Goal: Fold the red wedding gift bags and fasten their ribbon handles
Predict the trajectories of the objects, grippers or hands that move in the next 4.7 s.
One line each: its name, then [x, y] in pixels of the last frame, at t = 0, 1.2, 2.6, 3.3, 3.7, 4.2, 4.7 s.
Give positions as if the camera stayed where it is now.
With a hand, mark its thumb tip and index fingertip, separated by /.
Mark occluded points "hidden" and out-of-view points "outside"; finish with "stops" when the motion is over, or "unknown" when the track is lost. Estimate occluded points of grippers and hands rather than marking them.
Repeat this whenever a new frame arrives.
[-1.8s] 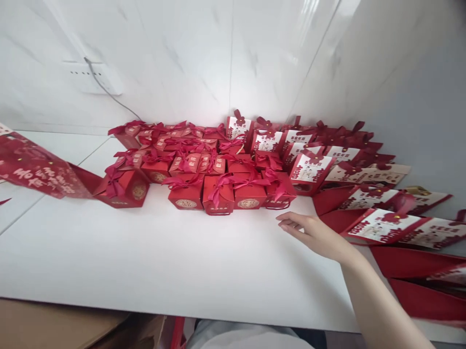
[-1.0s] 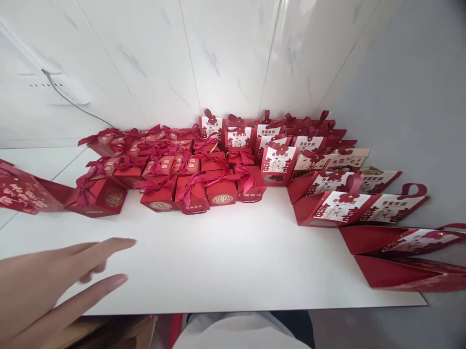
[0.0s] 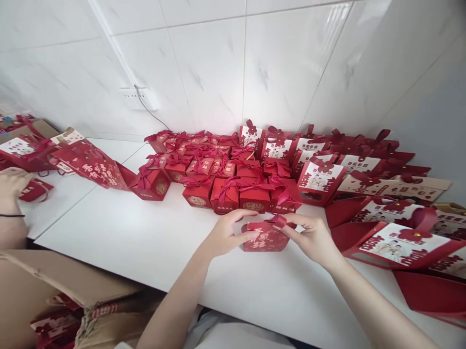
red floral gift bag with strap handle: [265, 237] [272, 234] [273, 228] [270, 223] stops
red hexagonal box with ribbon bow: [285, 197] [285, 197] [285, 197] [286, 196] [285, 195] [257, 199] [239, 195]
red hexagonal box with ribbon bow: [254, 197] [254, 197] [254, 197] [254, 197] [254, 197] [227, 198] [211, 193]
red hexagonal box with ribbon bow: [224, 196] [224, 196] [224, 196] [224, 196] [228, 192] [202, 193] [190, 187]
red hexagonal box with ribbon bow: [197, 192] [197, 192] [197, 192] [197, 192] [195, 187] [175, 189] [164, 185]
left hand: [259, 233]/[260, 213] [262, 223]/[268, 214] [263, 219]/[270, 217] [157, 185]/[133, 186] [233, 205]/[229, 185] [212, 204]/[213, 186] [197, 193]/[195, 174]
right hand: [278, 224]/[272, 225] [289, 223]/[288, 215] [286, 222]/[279, 219] [300, 196]/[302, 186] [300, 201]/[296, 191] [278, 205]/[271, 198] [296, 212]/[269, 193]

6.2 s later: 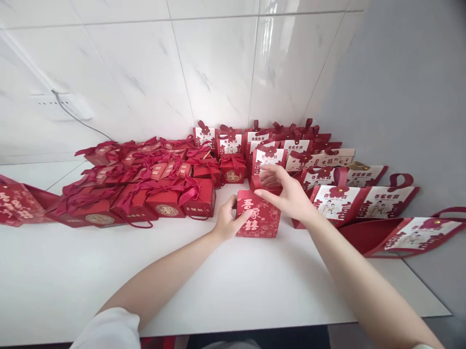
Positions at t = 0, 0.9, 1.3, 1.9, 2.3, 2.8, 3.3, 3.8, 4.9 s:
red floral gift bag with strap handle: [258, 214] [238, 212] [240, 208] [239, 207] [238, 206] stops
left hand: [251, 210]/[248, 198] [244, 188]/[231, 195] [240, 190]/[240, 187] [239, 185]/[236, 191] [239, 185]/[234, 191] [240, 185]/[231, 191] [240, 184]/[234, 188] [239, 184]/[230, 191] [238, 189]/[234, 194]
right hand: [260, 190]/[259, 176] [254, 184]/[257, 181] [246, 183]/[247, 182] [246, 180]/[239, 184] [247, 180]/[238, 185] [247, 179]/[242, 179] [243, 180]/[242, 185] [244, 182]/[242, 187] [248, 188]/[241, 194]

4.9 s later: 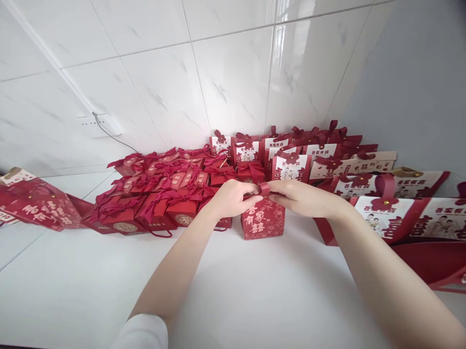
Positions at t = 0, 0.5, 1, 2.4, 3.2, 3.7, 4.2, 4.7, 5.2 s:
red floral gift bag with strap handle: [263, 216] [263, 216] [262, 217] [262, 209] [266, 207] [266, 212] stops
left hand: [261, 198]/[256, 203] [261, 199]/[252, 205] [260, 199]/[251, 204] [253, 198]/[252, 198] [250, 197]/[247, 201] [254, 212]/[253, 216] [257, 194]/[255, 189] [251, 192]/[263, 193] [249, 192]/[267, 187]
right hand: [272, 197]/[264, 203] [267, 200]/[264, 200] [264, 200]/[262, 197] [272, 189]/[268, 194] [282, 186]/[276, 186] [272, 186]/[276, 193] [281, 194]/[276, 201] [280, 195]/[277, 199] [282, 192]/[284, 197]

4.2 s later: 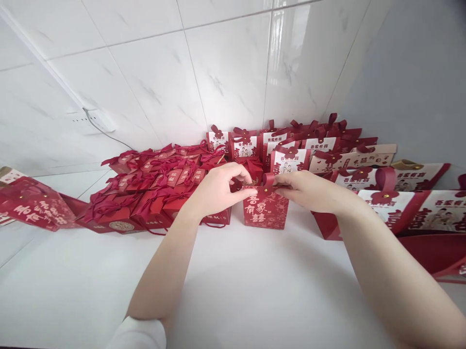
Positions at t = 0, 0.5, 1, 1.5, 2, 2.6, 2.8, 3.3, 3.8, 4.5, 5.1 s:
red floral gift bag with strap handle: [266, 207] [265, 208] [267, 207] [265, 207] [262, 217] [263, 215] [263, 215] [263, 217] [261, 215] [261, 194] [258, 150]
left hand: [255, 190]/[253, 184] [249, 188]/[261, 189] [247, 188]/[265, 183] [261, 190]/[257, 191] [265, 204]/[253, 207] [268, 204]/[252, 205] [268, 198]/[255, 205] [270, 201]/[250, 207] [261, 199]/[258, 196] [244, 164]/[244, 163] [241, 154]/[249, 155]
right hand: [280, 190]/[274, 197] [278, 190]/[275, 195] [280, 187]/[282, 192] [275, 189]/[273, 196] [265, 195]/[257, 186] [264, 187]/[264, 185] [262, 185]/[261, 187] [259, 183]/[266, 190] [263, 186]/[269, 190] [283, 158]/[290, 171] [301, 138]/[306, 155]

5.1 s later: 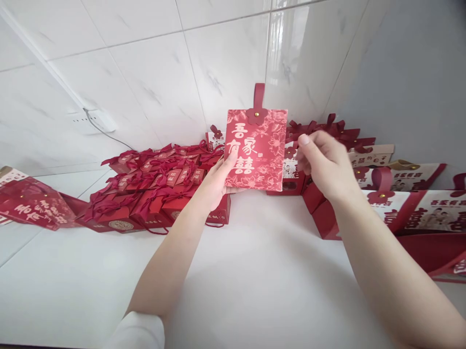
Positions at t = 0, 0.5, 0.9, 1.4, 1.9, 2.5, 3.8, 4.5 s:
red floral gift bag with strap handle: [255, 150] [259, 157] [247, 159] [245, 157] [247, 155] [235, 135] [268, 151] [268, 149]
left hand: [238, 154]/[247, 156] [236, 152]/[246, 156] [226, 151]/[239, 159] [226, 151]/[235, 154] [226, 149]/[233, 148] [205, 143]/[210, 126] [250, 164]/[251, 185] [256, 169]/[259, 177]
right hand: [297, 139]/[302, 156] [275, 155]/[276, 173] [271, 188]/[282, 187] [270, 185]/[279, 188] [265, 188]/[281, 188] [263, 189]/[283, 192] [291, 147]/[285, 165] [291, 145]/[284, 163]

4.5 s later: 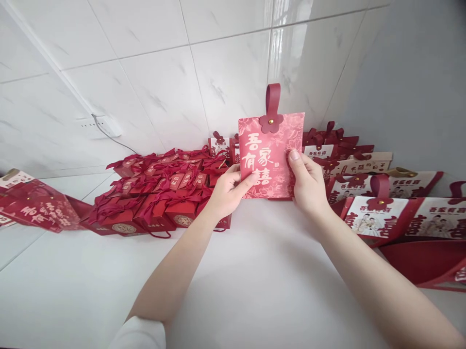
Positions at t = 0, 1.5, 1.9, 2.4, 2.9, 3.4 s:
red floral gift bag with strap handle: [270, 156] [265, 202] [264, 206] [265, 208] stops
left hand: [258, 175]/[261, 182] [253, 198]/[238, 206] [248, 205]/[242, 205] [249, 200]/[248, 202] [249, 196]/[247, 204] [260, 219]/[256, 228]
right hand: [292, 152]/[285, 169] [279, 191]/[292, 198] [282, 186]/[277, 183] [285, 185]/[277, 190] [281, 182]/[277, 185] [279, 186]/[274, 185]

